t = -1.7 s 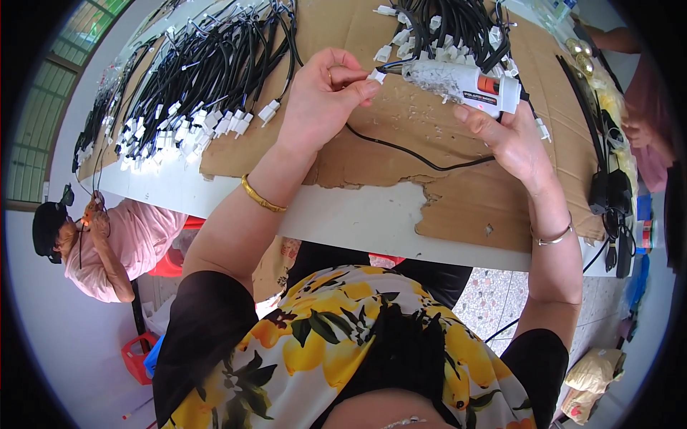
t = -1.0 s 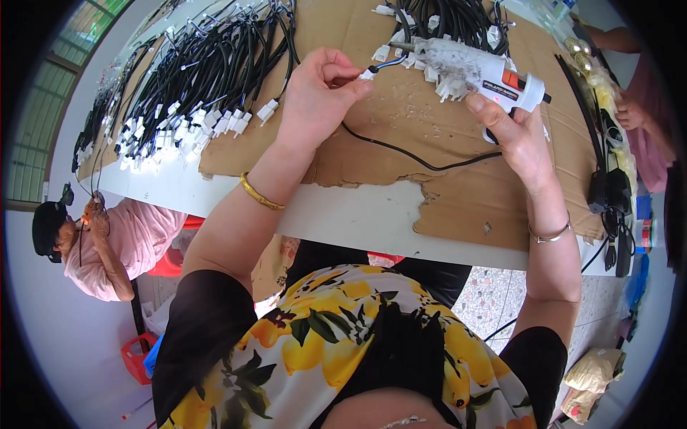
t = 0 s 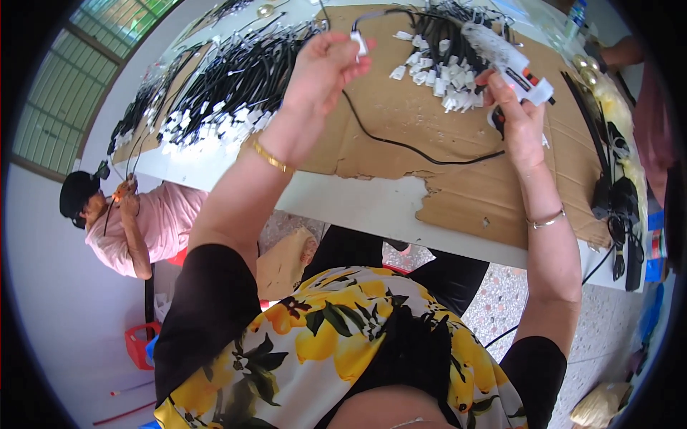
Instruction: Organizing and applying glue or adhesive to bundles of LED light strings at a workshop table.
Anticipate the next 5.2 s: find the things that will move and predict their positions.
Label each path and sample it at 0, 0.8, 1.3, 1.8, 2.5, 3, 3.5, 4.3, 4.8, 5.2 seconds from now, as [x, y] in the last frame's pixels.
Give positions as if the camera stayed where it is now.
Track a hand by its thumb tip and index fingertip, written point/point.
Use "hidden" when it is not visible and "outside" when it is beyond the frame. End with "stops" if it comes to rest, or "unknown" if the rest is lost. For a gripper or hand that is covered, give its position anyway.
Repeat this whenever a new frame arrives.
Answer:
white hot glue gun: [507, 62] [505, 67] [500, 65] [499, 66] [498, 66] [491, 68] [490, 69] [490, 71] [487, 69] [494, 66]
black cable with white connector: [397, 11] [212, 51] [200, 120] [260, 98] [348, 81] [340, 73] [333, 79] [336, 77] [328, 96] [320, 87]
left hand: [352, 41]/[350, 34] [213, 55]/[204, 51] [213, 116]/[203, 112] outside [307, 128]/[293, 118] [294, 120]/[283, 111] [287, 130]/[275, 118] [288, 89]/[275, 83] [345, 64]/[342, 48] [332, 55]/[327, 44]

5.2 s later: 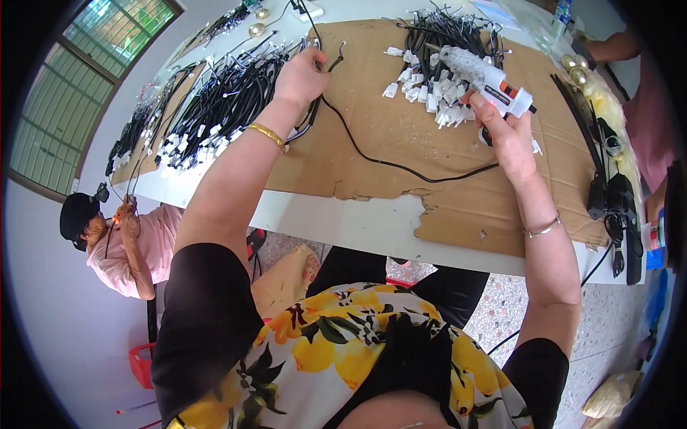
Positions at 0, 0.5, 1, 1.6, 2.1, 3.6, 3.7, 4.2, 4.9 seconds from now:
white hot glue gun: [485, 80] [598, 55] [558, 70] [524, 98] [530, 102] [545, 98] [551, 102] [553, 97] [554, 103]
black cable with white connector: hidden hidden hidden hidden hidden [416, 13] [401, 20] [488, 23] [441, 71]
left hand: [326, 74]/[320, 63] [304, 71]/[293, 62] [313, 83]/[309, 74] [301, 58]/[297, 59] [381, 79]/[386, 74] outside outside [487, 32]/[491, 33] [396, 109]/[411, 101]
right hand: [477, 97]/[469, 100] [587, 53]/[569, 49] [547, 78]/[525, 72] [521, 108]/[500, 104] [521, 106]/[503, 108] [535, 103]/[523, 101] [541, 105]/[529, 104] [546, 104]/[533, 100] [541, 105]/[528, 102]

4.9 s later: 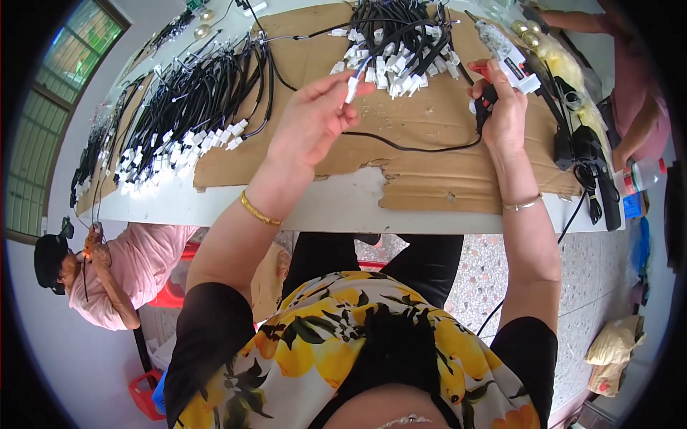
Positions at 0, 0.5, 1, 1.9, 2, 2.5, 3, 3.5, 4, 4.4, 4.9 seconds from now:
white hot glue gun: [507, 60] [429, 22] [454, 21] [421, 79] [419, 79] [417, 82] [413, 83] [412, 87] [413, 86] stops
black cable with white connector: [386, 41] [382, 55] [404, 65] [346, 26] [340, 25] [350, 32] [353, 30] [357, 37] [359, 38] [358, 37] [356, 31]
left hand: [344, 83]/[358, 74] [358, 98]/[368, 77] [381, 113]/[387, 97] [343, 82]/[339, 69] [342, 82]/[338, 69] [344, 87]/[337, 74] [343, 88]/[334, 78] [337, 90]/[329, 83] [339, 90]/[328, 81] [341, 87]/[331, 79] [343, 87]/[337, 79]
right hand: [494, 63]/[480, 63] [410, 36]/[391, 29] [428, 39]/[405, 18] [418, 102]/[411, 91] [413, 106]/[408, 94] [408, 108]/[407, 99] [405, 108]/[408, 99] [404, 112]/[407, 101] [403, 113]/[409, 100] [405, 109]/[409, 98] [407, 105]/[409, 97]

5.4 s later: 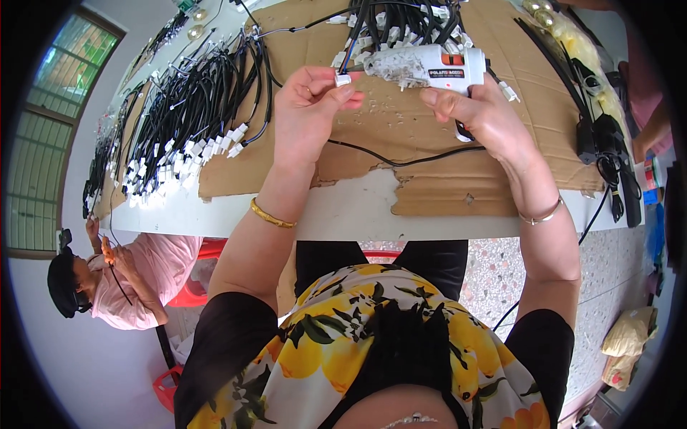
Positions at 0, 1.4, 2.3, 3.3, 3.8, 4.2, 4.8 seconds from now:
black cable with white connector: [359, 24] [364, 21] [384, 29] [392, 38] [390, 37] [392, 39] [394, 49]

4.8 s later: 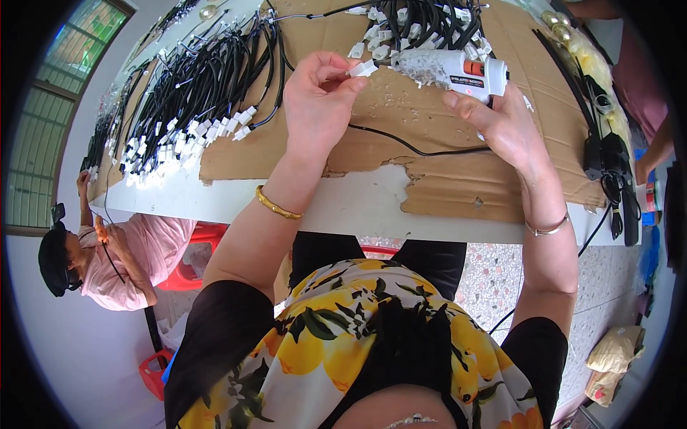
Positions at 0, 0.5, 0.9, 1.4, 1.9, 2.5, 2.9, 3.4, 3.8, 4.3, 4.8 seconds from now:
black cable with white connector: [416, 45] [418, 46] [418, 46] [414, 40] [411, 38] [410, 35] [403, 33] [400, 29] [401, 28] stops
left hand: [360, 79]/[345, 65] [360, 80]/[346, 67] [359, 80]/[346, 67] [356, 77]/[342, 64] [358, 75]/[353, 63] [355, 72]/[364, 65] [349, 69]/[357, 64] [365, 74]/[367, 64] [358, 72]/[367, 65] [355, 71]/[362, 61] [356, 71]/[360, 60]

